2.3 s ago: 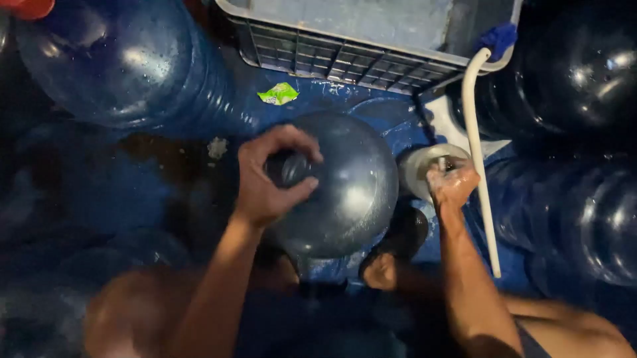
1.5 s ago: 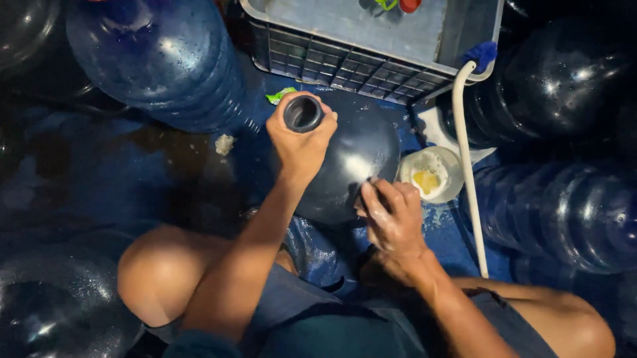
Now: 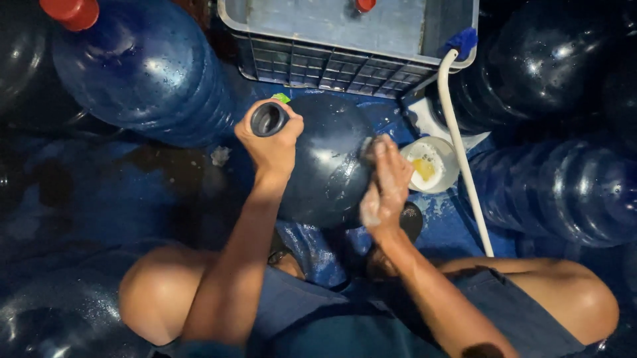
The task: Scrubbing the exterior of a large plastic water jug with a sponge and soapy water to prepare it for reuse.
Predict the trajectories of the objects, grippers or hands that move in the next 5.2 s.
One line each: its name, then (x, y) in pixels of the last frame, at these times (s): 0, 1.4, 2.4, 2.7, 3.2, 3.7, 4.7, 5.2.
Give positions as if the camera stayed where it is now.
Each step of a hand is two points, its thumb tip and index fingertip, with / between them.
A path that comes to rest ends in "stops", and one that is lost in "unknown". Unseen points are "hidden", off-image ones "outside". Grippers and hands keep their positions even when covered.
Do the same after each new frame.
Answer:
large uncapped plastic water jug: (317, 159) (319, 160) (316, 166) (321, 171) (324, 175) (331, 167) (327, 166) (327, 174)
small soapy scrubbing sponge: (370, 150) (302, 208) (353, 186) (321, 200) (357, 148) (317, 210) (317, 211) (348, 127)
left hand: (298, 121)/(289, 114) (279, 114)/(269, 106) (293, 132)/(284, 126) (305, 145)/(300, 138) (313, 148)/(308, 140) (330, 140)/(310, 135) (321, 142)/(299, 140) (328, 149)/(305, 150)
right hand: (376, 181)/(377, 142) (308, 236)/(298, 215) (363, 225)/(351, 181) (346, 249)/(318, 203) (371, 189)/(352, 145) (332, 240)/(311, 217) (333, 240)/(310, 217) (358, 182)/(353, 122)

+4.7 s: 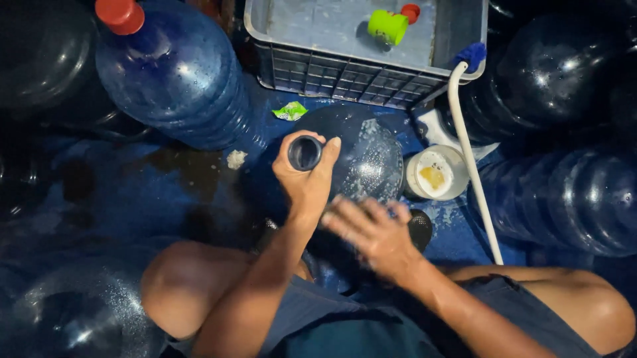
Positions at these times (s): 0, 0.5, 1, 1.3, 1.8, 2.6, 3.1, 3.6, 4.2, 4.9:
large uncapped plastic water jug: (343, 165) (344, 172) (353, 184) (352, 181) (338, 180) (325, 175) (322, 172) (317, 171) (326, 179) (334, 175)
small soapy scrubbing sponge: (331, 210) (363, 130) (355, 121) (371, 128) (359, 192) (371, 193) (378, 170) (364, 160) (384, 170) (392, 170)
left hand: (338, 142)/(317, 139) (346, 148)/(323, 148) (364, 165)/(338, 158) (357, 162)/(334, 155) (322, 158)/(307, 145) (289, 132)/(266, 122) (296, 119)/(279, 112) (293, 121)/(275, 112) (307, 142)/(293, 127) (318, 142)/(307, 127)
right hand: (347, 238)/(325, 215) (370, 183)/(367, 124) (373, 154)/(350, 114) (389, 164)/(365, 120) (382, 227)/(356, 192) (377, 225)/(370, 196) (376, 198)/(381, 167) (364, 178)/(369, 160) (391, 191)/(390, 164) (397, 186)/(390, 166)

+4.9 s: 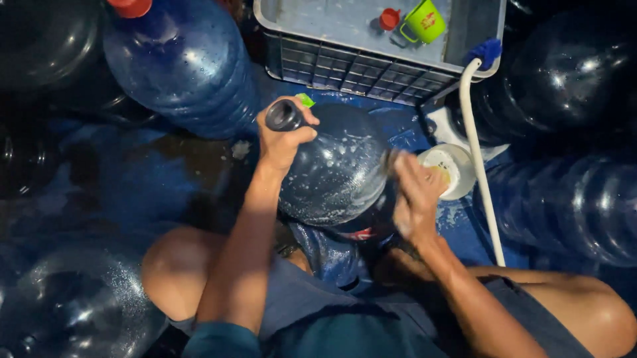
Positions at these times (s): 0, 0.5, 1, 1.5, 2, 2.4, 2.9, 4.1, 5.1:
large uncapped plastic water jug: (333, 167) (337, 174) (331, 171) (337, 164) (342, 158) (340, 154) (341, 154) (314, 161) (328, 198)
small soapy scrubbing sponge: (391, 162) (371, 152) (345, 211) (398, 171) (415, 153) (424, 151) (421, 149) (357, 177) (365, 152)
left hand: (318, 134)/(307, 119) (333, 143)/(329, 125) (318, 141)/(312, 123) (320, 106)/(295, 90) (349, 101)/(330, 85) (362, 98)/(337, 81) (361, 100)/(339, 82) (274, 105)/(259, 103) (325, 151)/(315, 137)
right hand: (397, 179)/(389, 158) (392, 186)/(364, 149) (363, 240)/(340, 214) (397, 196)/(404, 166) (413, 177)/(422, 148) (421, 174)/(431, 144) (417, 172)/(425, 138) (345, 208)/(358, 174) (392, 182)/(365, 143)

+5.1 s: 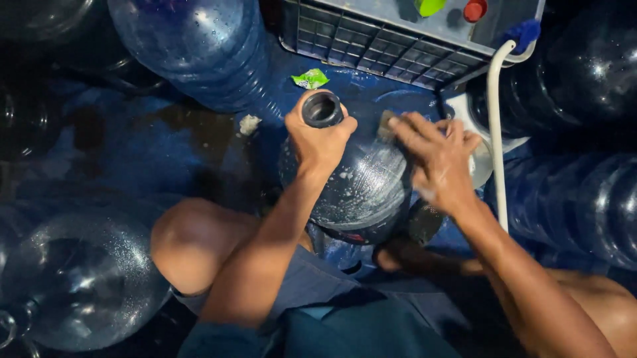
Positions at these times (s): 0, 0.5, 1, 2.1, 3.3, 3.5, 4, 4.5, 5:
large uncapped plastic water jug: (345, 171) (346, 173) (355, 172) (360, 142) (371, 147) (365, 141) (371, 135) (369, 135) (360, 132)
small soapy scrubbing sponge: (388, 126) (368, 140) (379, 116) (454, 168) (371, 85) (393, 101) (370, 158) (425, 132) (368, 194)
left hand: (347, 121)/(339, 106) (364, 120)/(347, 113) (375, 125)/(361, 121) (352, 134)/(333, 106) (373, 134)/(369, 120) (358, 124)/(351, 112) (369, 116)/(361, 103) (360, 109)/(349, 101) (328, 98)/(318, 86)
right hand: (413, 160)/(390, 117) (392, 178)/(366, 137) (391, 153)/(371, 111) (448, 178)/(446, 163) (402, 114)/(372, 76) (397, 150)/(391, 106) (378, 197)/(368, 159) (420, 176)/(429, 131) (378, 230)/(366, 203)

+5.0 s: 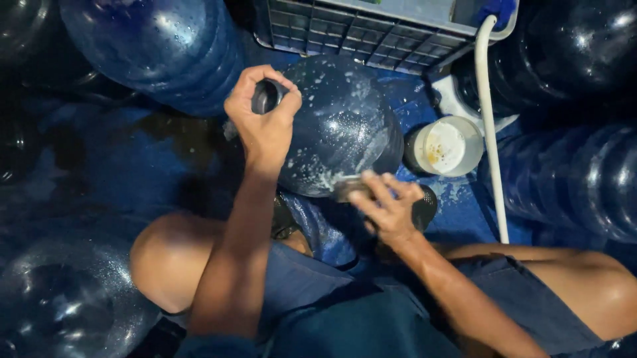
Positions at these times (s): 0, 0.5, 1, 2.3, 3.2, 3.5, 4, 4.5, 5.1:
large uncapped plastic water jug: (330, 127) (321, 127) (315, 129) (321, 119) (325, 144) (334, 148) (350, 148) (370, 152) (370, 152)
small soapy scrubbing sponge: (349, 189) (383, 148) (364, 133) (322, 180) (356, 152) (334, 182) (422, 108) (444, 134) (439, 150)
left hand: (292, 95)/(280, 84) (287, 93)/(274, 85) (289, 93)/(277, 82) (268, 75)/(253, 66) (313, 117)/(303, 106) (321, 130)/(312, 119) (367, 133)/(368, 124) (248, 185)/(250, 153) (67, 150)/(71, 156)
right hand: (362, 225)/(348, 197) (374, 191)/(377, 148) (368, 174)/(361, 135) (328, 207)/(312, 192) (380, 201)/(356, 152) (360, 221)/(329, 188) (439, 135)/(425, 98) (445, 144)/(442, 129) (439, 141)/(435, 138)

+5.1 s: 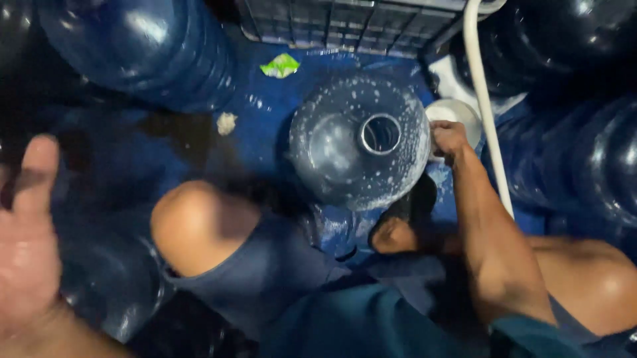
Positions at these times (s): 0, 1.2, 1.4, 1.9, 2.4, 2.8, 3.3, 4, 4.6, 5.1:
large uncapped plastic water jug: (359, 141) (329, 171) (317, 156) (312, 137) (300, 137) (309, 138) (308, 146) (308, 148) (306, 155) (310, 160)
small soapy scrubbing sponge: (436, 136) (355, 107) (336, 145) (355, 139) (319, 187) (329, 188) (355, 127) (348, 179) (325, 168) (358, 169)
left hand: (20, 157)/(33, 163) (314, 164)/(313, 158) (285, 129)/(284, 105) (265, 87)/(252, 73) (239, 83)/(221, 69) (247, 100)/(227, 83) (267, 111)/(248, 94) (258, 114)/(239, 97) (258, 128)/(240, 105) (262, 141)/(248, 118)
right hand: (435, 126)/(431, 124) (376, 143)/(358, 98) (353, 190)/(338, 146) (357, 180)/(350, 140) (323, 220)/(310, 189) (327, 195)/(338, 175) (367, 180)/(354, 129) (350, 219)/(342, 177) (341, 223)/(324, 176) (369, 209)/(359, 170)

